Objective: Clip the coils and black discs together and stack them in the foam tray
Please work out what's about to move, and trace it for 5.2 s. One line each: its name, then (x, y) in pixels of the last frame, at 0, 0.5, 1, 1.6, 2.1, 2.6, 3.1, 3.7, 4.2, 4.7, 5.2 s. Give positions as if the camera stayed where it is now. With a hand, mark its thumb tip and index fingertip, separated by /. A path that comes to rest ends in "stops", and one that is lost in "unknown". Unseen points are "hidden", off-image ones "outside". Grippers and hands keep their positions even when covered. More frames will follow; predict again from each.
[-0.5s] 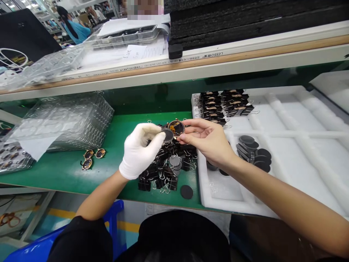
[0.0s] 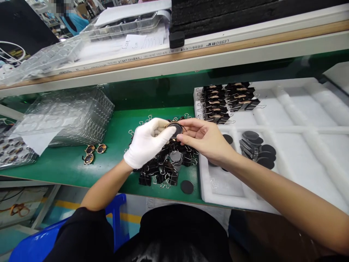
gold ring-shaped coil: (175, 131) (195, 114) (189, 127) (187, 142) (198, 125) (194, 130) (154, 115) (147, 120) (147, 122) stops
black disc: (175, 131) (195, 114) (190, 128) (188, 143) (199, 125) (195, 130) (155, 115) (147, 121) stops
black binder clip: hidden hidden (174, 122) (170, 119) (168, 116) (133, 123) (136, 126) (139, 128) (142, 127) stops
left hand: (190, 130)/(185, 129) (190, 154)/(182, 149) (178, 119)/(171, 127) (188, 141)/(171, 142) (172, 121)/(163, 130) (151, 119)/(142, 130) (140, 97)/(140, 106) (139, 106)/(139, 106) stops
right hand: (188, 141)/(188, 127) (205, 114)/(205, 110) (200, 128)/(197, 126) (195, 145)/(194, 140) (206, 124)/(203, 121) (202, 127)/(200, 123) (163, 114)/(161, 112) (159, 121)/(154, 116) (156, 123)/(153, 118) (155, 124)/(152, 117) (154, 125)/(152, 117)

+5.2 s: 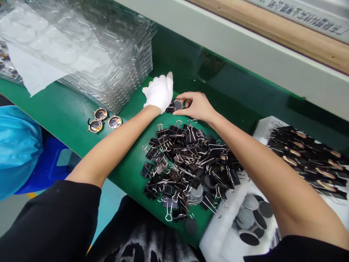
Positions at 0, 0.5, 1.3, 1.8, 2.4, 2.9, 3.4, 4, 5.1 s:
gold ring-shaped coil: (178, 105) (178, 106) (166, 104) (178, 159) (221, 168) (266, 178) (253, 164) (249, 161) outside
black disc: (178, 106) (178, 106) (166, 104) (178, 159) (220, 170) (263, 182) (253, 167) (248, 163) outside
black binder clip: (171, 107) (171, 107) (158, 104) hidden hidden hidden (251, 160) (251, 161) (333, 186)
black binder clip: hidden hidden hidden (215, 142) (284, 191) (263, 165) (250, 163) (246, 159) outside
left hand: (182, 81)/(181, 76) (182, 80)/(181, 79) (178, 83)/(178, 109) (237, 158)/(220, 146) (318, 243)/(267, 216) (315, 207)/(274, 183) (278, 175)/(255, 170) (279, 174)/(255, 175) (232, 171)/(276, 172)
right hand: (186, 115)/(188, 103) (186, 115)/(188, 103) (197, 141)/(200, 123) (247, 158)/(240, 154) outside/(308, 207) (344, 173)/(289, 178) (310, 164)/(273, 174) (300, 160)/(273, 171) outside

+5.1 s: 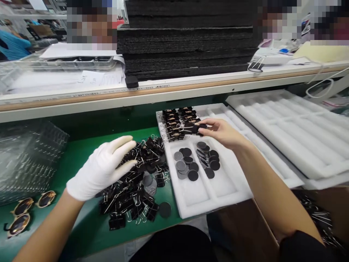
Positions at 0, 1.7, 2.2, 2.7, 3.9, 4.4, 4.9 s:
gold ring-shaped coil: (47, 199) (47, 199) (43, 218) (68, 204) (144, 165) (151, 155) (159, 141)
black disc: hidden hidden hidden (175, 164) (140, 161) (149, 154) (157, 141)
left hand: (144, 159)/(148, 143) (91, 204)/(89, 198) (76, 202)/(59, 197) (102, 192)/(92, 188) (162, 163)/(149, 156) (151, 157)/(146, 140) (148, 169)/(140, 172)

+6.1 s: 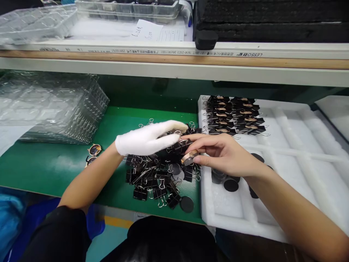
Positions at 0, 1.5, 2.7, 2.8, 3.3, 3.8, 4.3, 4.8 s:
gold ring-shaped coil: (189, 157) (198, 171) (209, 125) (209, 126) (187, 151) (195, 162) (191, 159) (195, 143)
black disc: (190, 160) (200, 173) (211, 127) (210, 127) (188, 154) (196, 164) (196, 154) (196, 145)
black binder clip: (181, 145) (186, 158) (218, 115) (220, 115) (199, 146) (203, 154) (200, 153) (205, 133)
black binder clip: hidden hidden hidden hidden (189, 133) (187, 147) (185, 148) (185, 132)
left hand: (191, 138)/(199, 129) (196, 166)/(177, 161) (181, 158)/(181, 156) (182, 153)/(177, 155) (194, 130)/(191, 136) (195, 153)/(175, 149) (191, 156)/(175, 151) (193, 141)/(178, 143)
right hand: (206, 161)/(200, 158) (214, 174)/(206, 174) (224, 125)/(224, 121) (224, 126)/(227, 123) (200, 159)/(197, 148) (207, 170)/(200, 161) (205, 167)/(198, 157) (210, 144)/(208, 135)

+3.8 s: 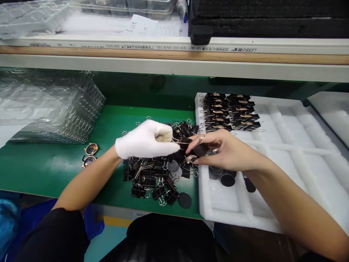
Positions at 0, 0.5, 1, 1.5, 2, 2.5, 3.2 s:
gold ring-shaped coil: (192, 158) (188, 155) (191, 140) (199, 124) (197, 126) (195, 138) (219, 123)
black disc: (193, 160) (193, 150) (192, 141) (200, 124) (197, 126) (195, 141) (219, 126)
black binder clip: (200, 150) (196, 149) (202, 129) (212, 118) (207, 122) (209, 138) (231, 124)
black binder clip: (184, 144) (182, 145) (181, 129) (186, 127) (187, 129) (183, 133) (206, 127)
left hand: (192, 150)/(172, 146) (188, 153)/(172, 148) (190, 138)/(175, 140) (196, 133)/(185, 142) (199, 133)/(188, 144) (192, 116)/(199, 138) (192, 132)/(194, 117)
right hand: (204, 166)/(197, 157) (202, 163)/(195, 154) (206, 140)/(204, 131) (211, 122)/(214, 122) (208, 126)/(212, 124) (208, 140)/(218, 131) (239, 131)/(232, 126)

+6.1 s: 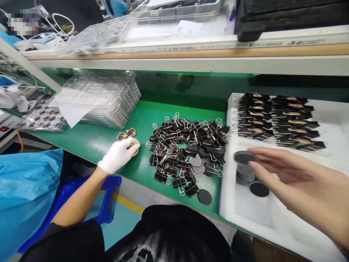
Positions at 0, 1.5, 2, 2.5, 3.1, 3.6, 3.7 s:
gold ring-shaped coil: (134, 151) (236, 112) (231, 129) (232, 137) (244, 122) (249, 127) (248, 128)
black disc: (245, 156) (235, 114) (230, 133) (231, 141) (244, 124) (248, 130) (247, 130)
black binder clip: hidden hidden (219, 119) (218, 129) (220, 122) (231, 137) (231, 137)
left hand: (151, 144)/(151, 147) (206, 147)/(197, 152) (227, 118)/(204, 129) (228, 143)/(202, 136) (221, 134)/(204, 133) (235, 149)/(213, 149) (236, 149)/(213, 150)
right hand: (267, 165)/(265, 153) (252, 111)/(250, 113) (244, 131)/(241, 132) (240, 143)/(242, 140) (258, 123)/(254, 125) (258, 136)/(256, 129) (257, 138)/(256, 130)

